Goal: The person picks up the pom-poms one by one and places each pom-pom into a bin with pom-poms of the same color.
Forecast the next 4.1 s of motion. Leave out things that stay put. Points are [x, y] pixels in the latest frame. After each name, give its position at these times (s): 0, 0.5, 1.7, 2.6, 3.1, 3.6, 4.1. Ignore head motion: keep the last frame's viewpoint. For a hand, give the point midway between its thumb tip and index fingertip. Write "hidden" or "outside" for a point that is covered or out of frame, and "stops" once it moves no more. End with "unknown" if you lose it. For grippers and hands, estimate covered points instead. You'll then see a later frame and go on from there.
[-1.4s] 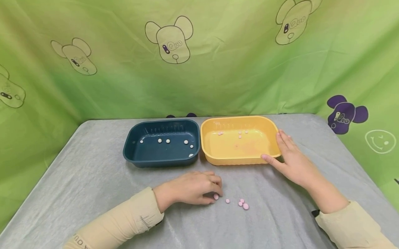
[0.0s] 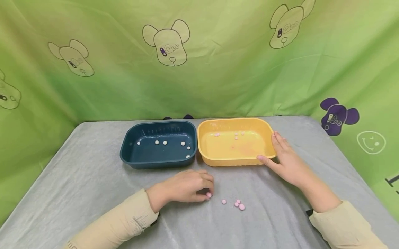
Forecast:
medium pink pom-pom: [209, 195] [211, 194] [213, 196] [219, 189] [219, 178] [218, 165] [216, 155]
left hand: [221, 196] [223, 196] [224, 197] [231, 191] [231, 179] [229, 167] [228, 156]

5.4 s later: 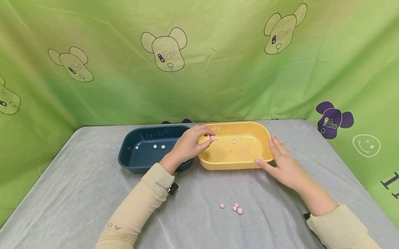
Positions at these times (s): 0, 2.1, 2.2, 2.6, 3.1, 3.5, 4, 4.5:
left hand: [224, 138] [231, 163] [232, 166] [235, 173] [241, 184] [241, 194] [238, 203] [238, 207]

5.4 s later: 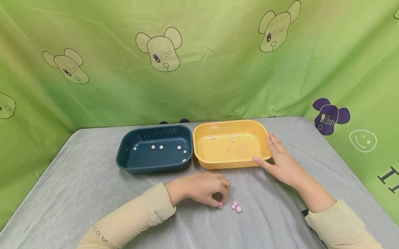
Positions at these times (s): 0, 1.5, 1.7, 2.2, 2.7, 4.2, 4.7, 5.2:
small pink pom-pom: [221, 203] [218, 201] [217, 199] [217, 198] [219, 196] [214, 170] [212, 162] [210, 153]
left hand: [232, 207] [230, 202] [230, 201] [229, 199] [231, 198] [226, 170] [224, 162] [221, 155]

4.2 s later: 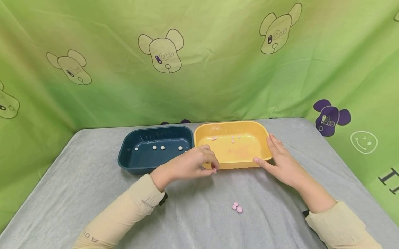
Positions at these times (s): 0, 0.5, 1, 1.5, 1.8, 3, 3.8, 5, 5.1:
small pink pom-pom: [214, 170] [213, 162] [211, 154] [210, 149] [208, 144] [203, 137] [207, 155] stops
left hand: [227, 171] [225, 163] [222, 155] [221, 150] [220, 146] [215, 137] [214, 135] [219, 152] [220, 155]

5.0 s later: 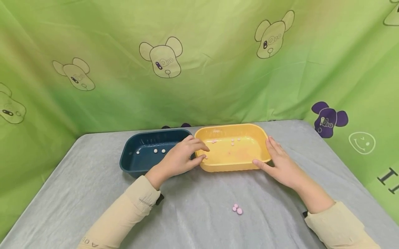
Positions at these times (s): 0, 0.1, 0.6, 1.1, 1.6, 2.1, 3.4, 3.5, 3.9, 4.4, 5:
small pink pom-pom: [236, 205] [236, 205] [236, 205] [236, 205] [236, 205] [236, 205] [234, 210] [232, 213] [235, 215] [228, 215] [225, 210]
small pink pom-pom: [234, 209] [234, 209] [234, 209] [234, 209] [234, 209] [234, 209] [231, 213] [230, 216] stops
large pink pom-pom: [239, 211] [239, 211] [239, 211] [239, 211] [239, 211] [239, 211] [239, 211] [240, 212] [249, 218] stops
left hand: [218, 154] [219, 156] [226, 172] [237, 188] [243, 196] [245, 203] [243, 212] [242, 214] [246, 218] [240, 219] [237, 214]

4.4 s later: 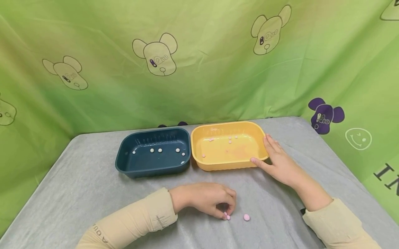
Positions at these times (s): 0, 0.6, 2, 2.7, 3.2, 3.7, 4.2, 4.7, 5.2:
small pink pom-pom: [226, 214] [223, 209] [222, 206] [217, 193] [214, 184] [211, 176] [207, 170] [206, 165] [204, 154]
left hand: [238, 217] [235, 213] [234, 209] [229, 196] [226, 185] [223, 178] [219, 171] [218, 166] [218, 154]

